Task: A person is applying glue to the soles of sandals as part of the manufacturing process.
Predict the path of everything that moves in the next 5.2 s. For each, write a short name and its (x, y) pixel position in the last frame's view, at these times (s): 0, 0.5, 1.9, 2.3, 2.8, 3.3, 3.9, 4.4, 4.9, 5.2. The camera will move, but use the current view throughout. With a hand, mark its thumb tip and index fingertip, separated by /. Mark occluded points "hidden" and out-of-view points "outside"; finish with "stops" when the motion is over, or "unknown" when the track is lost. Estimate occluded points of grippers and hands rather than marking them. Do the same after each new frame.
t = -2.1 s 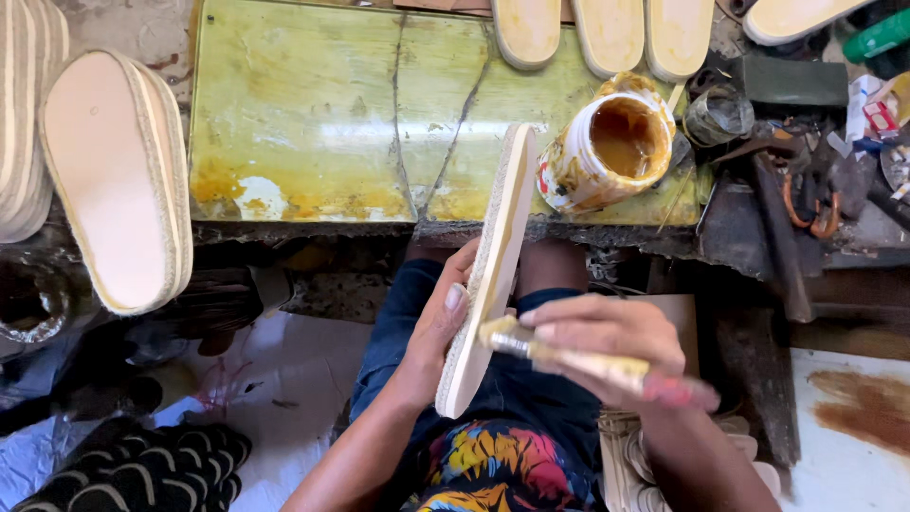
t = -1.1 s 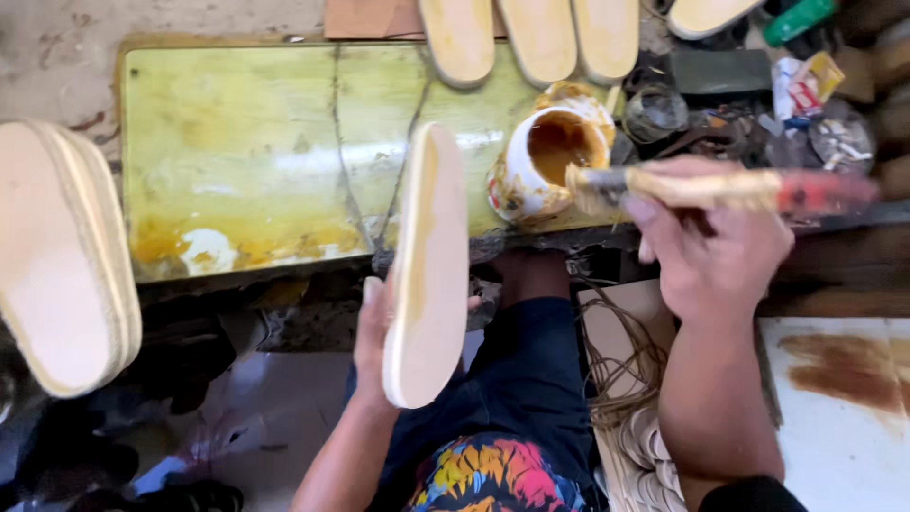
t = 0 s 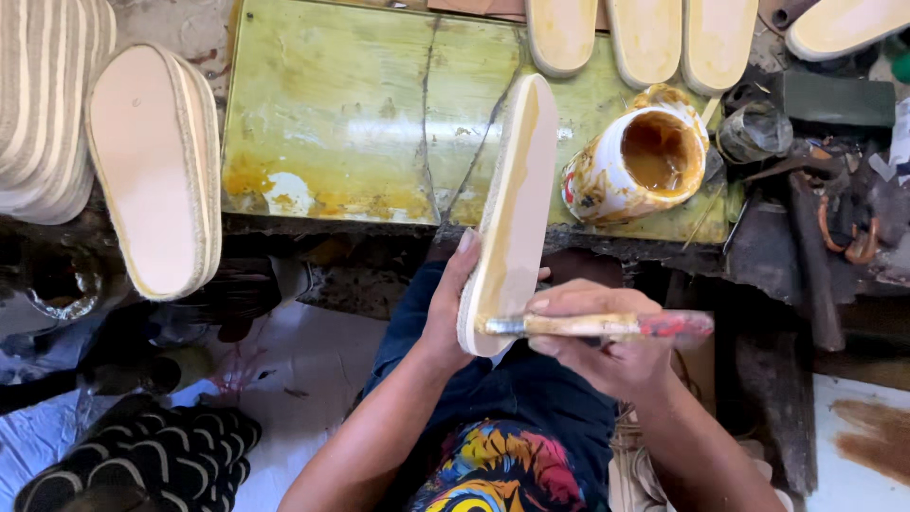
cream sandal sole: (509, 216) (506, 215) (496, 246) (499, 256) (527, 302) (512, 345) (526, 359) (576, 351) (517, 327) (516, 316)
glue brush with red-tipped wooden handle: (597, 326) (589, 373) (572, 433) (579, 453) (721, 447) (705, 243) (625, 366) (667, 355) (689, 132) (781, 165)
left hand: (471, 247)/(514, 228) (473, 249)/(510, 227) (462, 266)/(505, 252) (461, 274)/(508, 265) (454, 308)/(527, 310) (443, 351)/(520, 349) (455, 314)/(498, 339) (570, 419)/(569, 306) (515, 376)/(494, 264) (520, 369)/(500, 263)
right hand: (534, 343)/(537, 311) (535, 366)/(529, 350) (528, 419)/(513, 403) (559, 461)/(515, 416) (640, 449)/(649, 423) (640, 263)/(659, 248) (609, 373)/(596, 361) (672, 358)/(654, 345) (653, 159)/(679, 139) (728, 194)/(748, 168)

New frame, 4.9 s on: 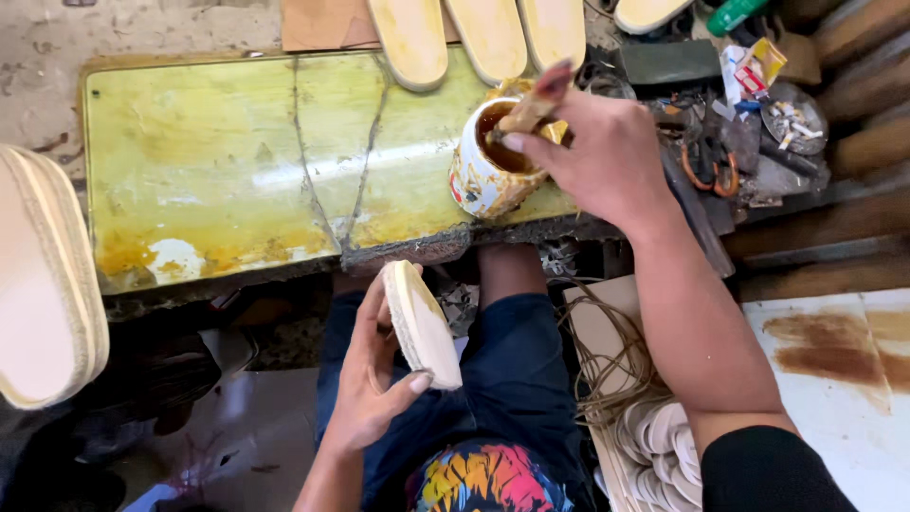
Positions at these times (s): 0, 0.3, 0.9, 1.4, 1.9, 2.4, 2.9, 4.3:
cream sandal sole: (422, 324) (422, 314) (435, 305) (430, 297) (424, 292) (425, 295) (418, 296) (405, 310)
glue brush with red-tipped wooden handle: (532, 108) (611, 119) (543, 251) (546, 255) (540, 253) (539, 264) (535, 296) (660, 116)
left hand: (425, 371)/(391, 270) (433, 364)/(399, 269) (440, 360)/(413, 256) (434, 358)/(418, 249) (425, 345)/(408, 243) (419, 341)/(407, 242) (407, 337)/(405, 238) (354, 270)/(399, 261)
right hand: (509, 139)/(526, 116) (578, 154)/(590, 128) (498, 278)/(506, 249) (498, 283)/(501, 250) (490, 281)/(490, 251) (486, 283)/(485, 255) (479, 312)/(478, 288) (585, 132)/(588, 123)

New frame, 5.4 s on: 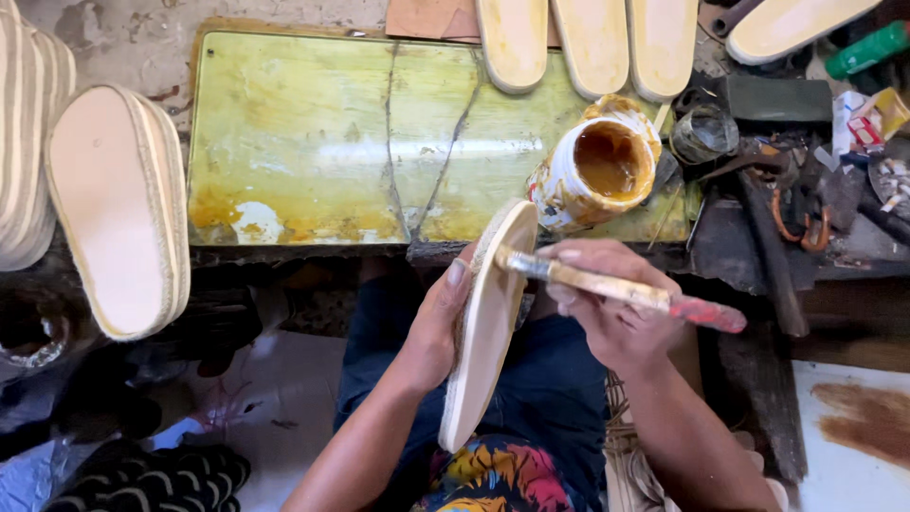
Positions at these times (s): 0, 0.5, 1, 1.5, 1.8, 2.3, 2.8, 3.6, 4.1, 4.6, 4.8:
cream sandal sole: (486, 323) (484, 325) (476, 331) (471, 337) (472, 334) (465, 325) (461, 317) (432, 253) (406, 280) (442, 265) (453, 263)
glue brush with red-tipped wooden handle: (619, 289) (629, 301) (592, 353) (583, 358) (610, 266) (555, 352) (532, 394) (523, 284) (776, 169) (749, 178) (693, 259)
left hand: (461, 264)/(504, 231) (469, 251)/(504, 212) (470, 260)/(499, 225) (463, 260)/(498, 233) (460, 262)/(498, 246) (456, 237)/(501, 253) (446, 233)/(489, 239) (345, 208)/(434, 182) (343, 264)/(428, 267) (391, 260)/(457, 253) (402, 263)/(466, 255)
right hand: (546, 286)/(559, 258) (578, 297)/(583, 269) (534, 340)/(533, 320) (530, 339)/(528, 317) (553, 273)/(566, 247) (503, 360)/(507, 339) (518, 417)/(486, 373) (502, 309)/(485, 286) (697, 162)/(709, 146) (700, 189)/(704, 171) (645, 292)/(639, 263)

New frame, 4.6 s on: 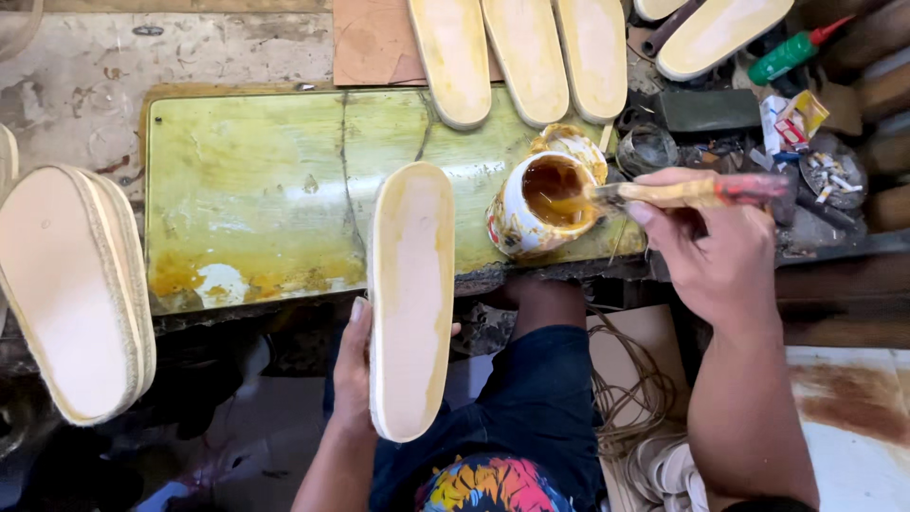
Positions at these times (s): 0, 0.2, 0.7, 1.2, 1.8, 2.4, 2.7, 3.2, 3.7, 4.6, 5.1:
cream sandal sole: (411, 300) (421, 296) (422, 302) (423, 300) (426, 305) (431, 301) (422, 300) (417, 310) (418, 339) (390, 290) (412, 260)
glue brush with red-tipped wooden handle: (682, 192) (643, 273) (514, 293) (519, 383) (548, 311) (544, 374) (521, 450) (513, 456) (521, 302) (595, 161) (506, 308)
left hand: (359, 302)/(425, 285) (370, 304)/(434, 286) (386, 318)/(411, 270) (393, 318)/(411, 264) (401, 322)/(412, 263) (403, 309)/(414, 258) (392, 312)/(412, 260) (392, 331)/(402, 275) (377, 363)/(400, 294) (334, 309)/(405, 278) (371, 287)/(420, 265)
right hand: (641, 206)/(643, 188) (603, 308)/(595, 281) (470, 320)/(464, 289) (467, 405)/(464, 376) (484, 322)/(499, 289) (483, 379)/(485, 353) (474, 454)/(472, 432) (468, 459)/(455, 443) (465, 302)/(466, 275) (562, 190)/(594, 176) (457, 338)/(451, 303)

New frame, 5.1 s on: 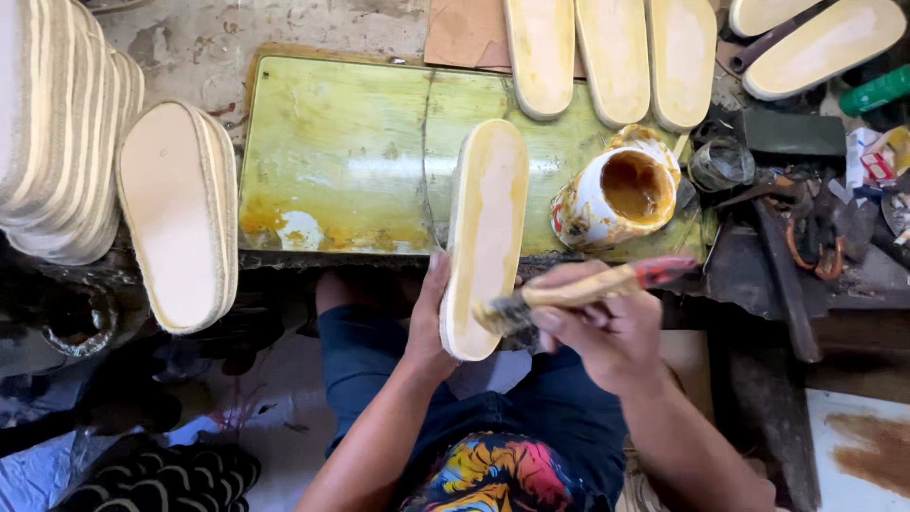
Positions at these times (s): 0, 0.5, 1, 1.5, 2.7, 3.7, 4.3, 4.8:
cream sandal sole: (483, 239) (479, 233) (473, 221) (475, 220) (474, 221) (460, 244) (500, 321) (511, 388)
glue brush with red-tipped wooden handle: (583, 292) (564, 271) (561, 310) (573, 345) (579, 320) (562, 391) (712, 456) (577, 373)
left hand: (443, 257)/(488, 245) (442, 256)/(475, 230) (440, 245)/(469, 222) (449, 246)/(466, 213) (445, 243)/(464, 207) (436, 257)/(453, 221) (438, 330)/(514, 330) (447, 345)/(491, 359)
right hand: (530, 312)/(529, 279) (523, 280)/(526, 255) (512, 314)/(511, 290) (519, 346)/(506, 327) (529, 336)/(522, 313) (520, 396)/(501, 389) (667, 479)/(643, 438) (560, 383)/(545, 367)

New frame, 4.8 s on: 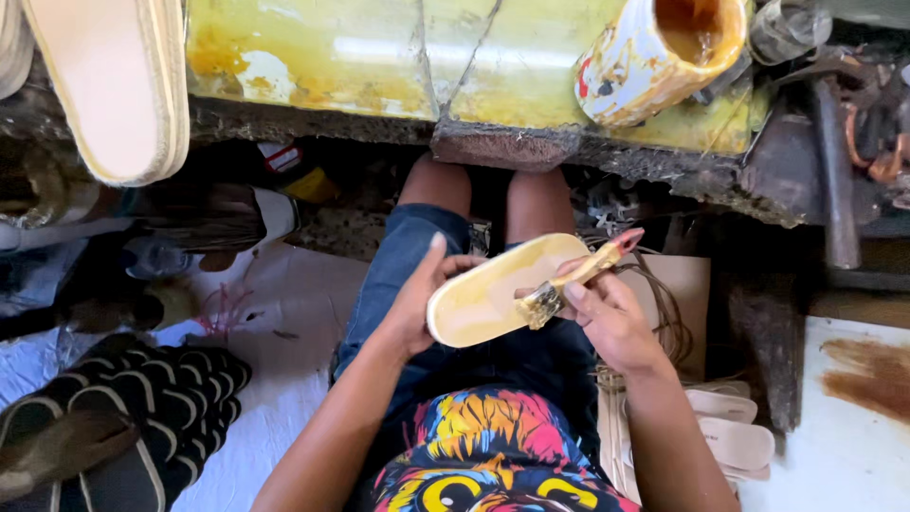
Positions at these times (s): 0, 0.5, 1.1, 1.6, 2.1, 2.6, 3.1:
cream sandal sole: (508, 290) (529, 254) (477, 220) (493, 200) (489, 205) (489, 210) (480, 209)
glue brush with red-tipped wooden handle: (582, 273) (660, 247) outside (686, 184) (620, 198) (617, 185) (610, 190)
left hand: (439, 243)/(486, 263) (523, 311)/(511, 210) (487, 265)/(465, 178) (503, 248)/(486, 155) (499, 257)/(483, 161) (497, 264)/(483, 166) (496, 263)/(475, 158)
right hand: (562, 283)/(546, 267) (647, 254)/(634, 246) (681, 31)/(699, 14) (638, 214)/(632, 188) (571, 227)/(573, 202) (572, 218)/(570, 191) (568, 223)/(562, 197)

